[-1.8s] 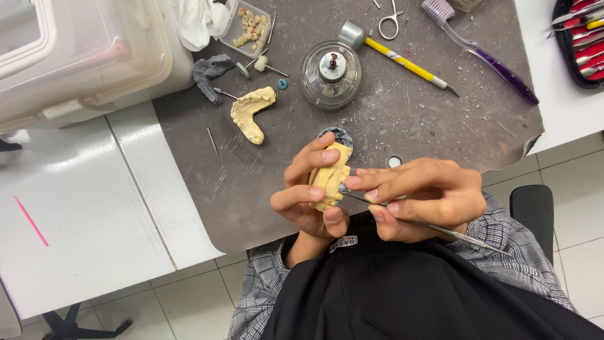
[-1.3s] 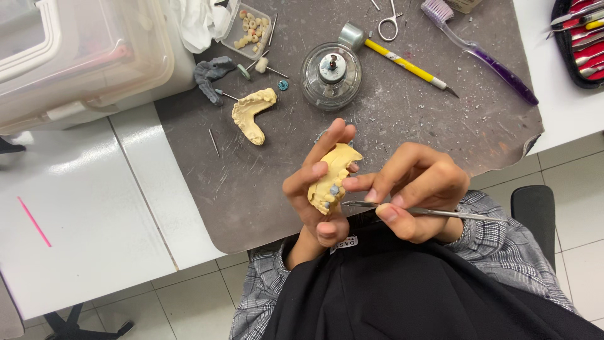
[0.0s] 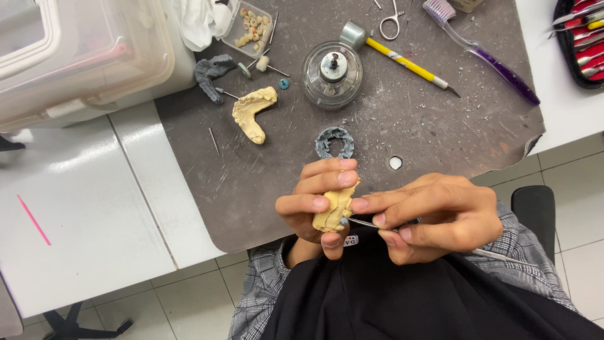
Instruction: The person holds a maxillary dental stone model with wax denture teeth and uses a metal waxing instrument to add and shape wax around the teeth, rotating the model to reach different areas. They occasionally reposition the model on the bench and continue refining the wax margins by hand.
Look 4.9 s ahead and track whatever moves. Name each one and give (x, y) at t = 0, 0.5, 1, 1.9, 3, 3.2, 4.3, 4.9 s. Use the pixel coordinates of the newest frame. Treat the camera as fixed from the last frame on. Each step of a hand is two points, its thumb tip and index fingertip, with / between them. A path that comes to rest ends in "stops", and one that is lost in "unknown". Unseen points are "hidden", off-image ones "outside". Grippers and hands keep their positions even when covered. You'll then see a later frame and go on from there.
yellow upper dental stone model with blue wax teeth: (334, 206) (335, 204) (341, 182) (346, 164) (343, 178) (345, 180) (344, 183) (346, 185)
metal double-ended waxing instrument: (436, 240) (436, 241) (410, 218) (432, 193) (478, 125) (474, 136) (471, 195) (475, 210)
left hand: (332, 243)/(321, 199) (338, 234)/(325, 196) (316, 214)/(325, 161) (315, 180)/(329, 136) (285, 166)/(347, 145) (291, 160)/(350, 149) (303, 175)/(344, 150) (303, 180)/(343, 152)
right hand: (383, 229)/(406, 231) (375, 228)/(391, 225) (370, 201)/(388, 195) (404, 171)/(429, 157) (399, 146)/(424, 124) (399, 154)/(419, 133) (375, 171)/(397, 164) (374, 180)/(396, 171)

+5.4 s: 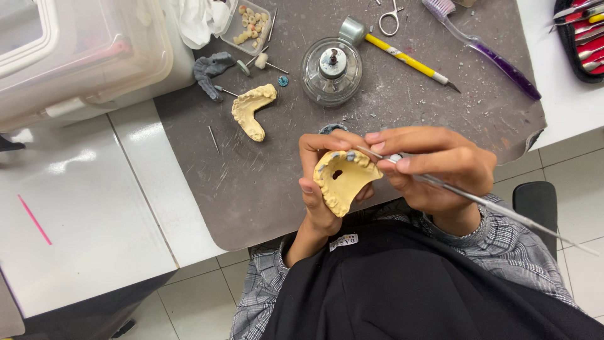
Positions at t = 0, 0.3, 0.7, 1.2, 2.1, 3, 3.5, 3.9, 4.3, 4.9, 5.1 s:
yellow upper dental stone model with blue wax teeth: (344, 179) (340, 158) (338, 161) (336, 163) (351, 144) (324, 151) (328, 157) (314, 166) (313, 169) (314, 164) (317, 163)
metal double-ended waxing instrument: (472, 197) (451, 168) (437, 185) (428, 186) (451, 195) (399, 207) (427, 170) (425, 170) (424, 174) (418, 162) (418, 159)
left hand: (300, 184)/(340, 147) (308, 159)/(335, 124) (314, 176)/(329, 130) (314, 187)/(328, 132) (348, 161)/(332, 129) (286, 153)/(304, 122) (295, 156)/(328, 117) (287, 171)/(302, 148) (291, 177)/(294, 149) (289, 170)/(293, 143) (291, 168)/(294, 138)
right hand: (384, 168)/(404, 156) (372, 147)/(391, 135) (359, 169)/(372, 154) (360, 164)/(364, 157) (379, 161)/(406, 156) (350, 188)/(364, 184) (368, 179)/(376, 166) (354, 177)/(379, 166) (349, 179)/(368, 173) (350, 171)/(369, 167) (352, 169)/(373, 164)

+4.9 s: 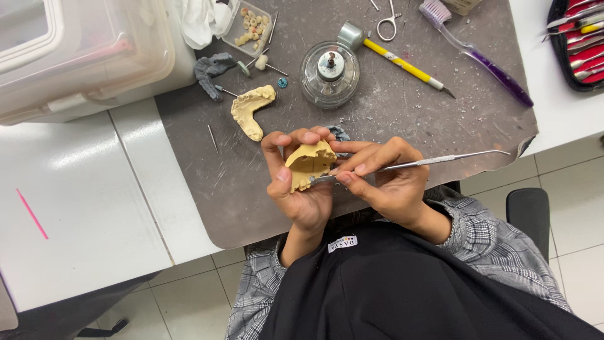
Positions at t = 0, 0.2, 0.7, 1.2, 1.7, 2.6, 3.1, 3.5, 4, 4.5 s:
yellow upper dental stone model with blue wax teeth: (311, 164) (313, 163) (332, 155) (335, 166) (334, 165) (331, 174) (332, 175) (330, 173) (326, 168) (326, 175)
metal double-ended waxing instrument: (412, 164) (412, 161) (448, 135) (440, 150) (439, 150) (461, 173) (459, 174) (457, 177) (447, 178) (444, 184)
left hand: (285, 169)/(290, 143) (288, 167)/(291, 138) (312, 161)/(340, 110) (311, 156)/(348, 146) (308, 155)/(342, 148) (323, 191)/(339, 159) (324, 191)/(339, 157) (315, 192)/(334, 156) (297, 187)/(315, 150) (313, 203)/(322, 160)
right hand: (346, 171)/(364, 168) (348, 170)/(368, 165) (380, 150)/(407, 135) (371, 164)/(390, 155) (372, 163)/(390, 156) (384, 177)/(399, 161) (379, 179)/(396, 161) (382, 174)/(398, 157) (385, 179)/(401, 164) (378, 182)/(391, 173)

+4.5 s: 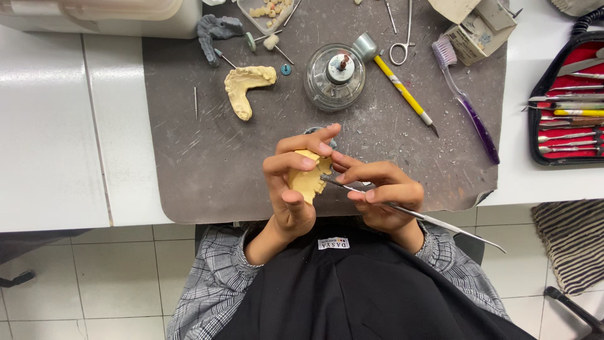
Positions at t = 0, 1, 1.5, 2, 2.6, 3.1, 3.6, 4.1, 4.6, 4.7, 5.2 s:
yellow upper dental stone model with blue wax teeth: (309, 176) (309, 153) (328, 154) (332, 155) (321, 162) (318, 160) (321, 161) (316, 159) (320, 162) stops
metal double-ended waxing instrument: (413, 213) (498, 152) (487, 187) (509, 187) (529, 183) (443, 215) (390, 199) (381, 197) (388, 198) (393, 200) (391, 202)
purple toothbrush: (466, 103) (469, 98) (422, 162) (432, 165) (464, 140) (476, 92) stops
left hand: (289, 201)/(308, 160) (342, 181)/(286, 143) (354, 187)/(317, 136) (357, 193)/(317, 121) (352, 194)/(304, 144) (353, 173)/(299, 140) (349, 172)/(305, 137) (345, 169)/(299, 135) (347, 171)/(303, 139) stops
right hand: (354, 196)/(368, 191) (479, 111)/(503, 126) (427, 166)/(468, 190) (436, 163)/(486, 188) (468, 140)/(510, 173) (420, 218)/(426, 192) (352, 179)/(377, 178) (345, 181)/(362, 180) (348, 183)/(366, 182) (351, 184)/(369, 183) (349, 187)/(369, 186)

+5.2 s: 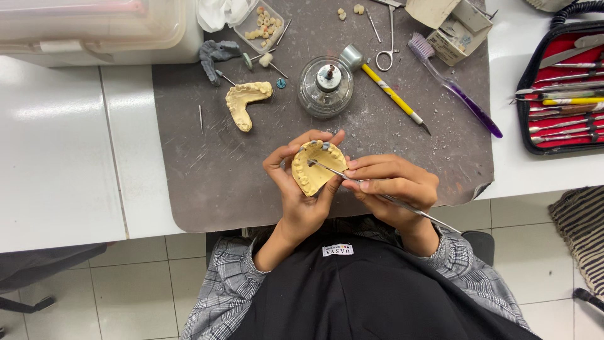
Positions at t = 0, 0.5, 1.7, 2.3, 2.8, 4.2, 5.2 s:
yellow upper dental stone model with blue wax teeth: (317, 166) (314, 166) (314, 167) (304, 165) (306, 162) (314, 194) (310, 179)
metal double-ended waxing instrument: (385, 196) (386, 187) (387, 185) (415, 201) (426, 208) (468, 163) (384, 130)
left hand: (343, 175)/(300, 146) (339, 173)/(296, 145) (340, 173)/(298, 148) (344, 177)/(283, 147) (335, 167)/(285, 144) (307, 229)/(323, 155) (336, 202)/(297, 156)
right hand: (345, 186)/(363, 183) (346, 185)/(362, 180) (350, 184)/(368, 178) (393, 197)/(404, 181) (419, 208)/(417, 196) (429, 150)/(436, 152) (380, 135)/(375, 111)

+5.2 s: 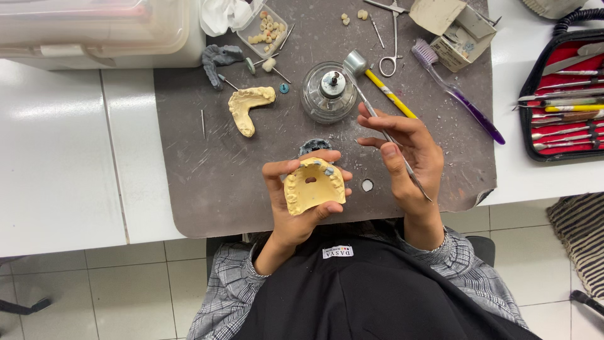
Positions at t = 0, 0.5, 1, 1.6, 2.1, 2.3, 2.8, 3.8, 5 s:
yellow upper dental stone model with blue wax teeth: (313, 186) (310, 188) (305, 168) (284, 187) (292, 183) (291, 184) (300, 187) (333, 194) (344, 212)
metal double-ended waxing instrument: (388, 137) (386, 138) (386, 138) (384, 139) (387, 141) (384, 138) (382, 138) (371, 186) (381, 197)
left hand: (339, 209)/(300, 163) (334, 215)/(295, 162) (319, 180)/(299, 135) (289, 190)/(287, 162) (266, 158)/(306, 165) (277, 153)/(309, 167) (296, 154)/(325, 170) (305, 162)/(355, 181) (359, 243)/(352, 203)
right hand: (385, 142)/(379, 118) (380, 142)/(375, 120) (382, 141)/(375, 123) (380, 142)/(371, 127) (383, 144)/(375, 130) (380, 144)/(373, 130) (375, 144)/(371, 127) (340, 204)/(373, 204) (352, 228)/(390, 218)

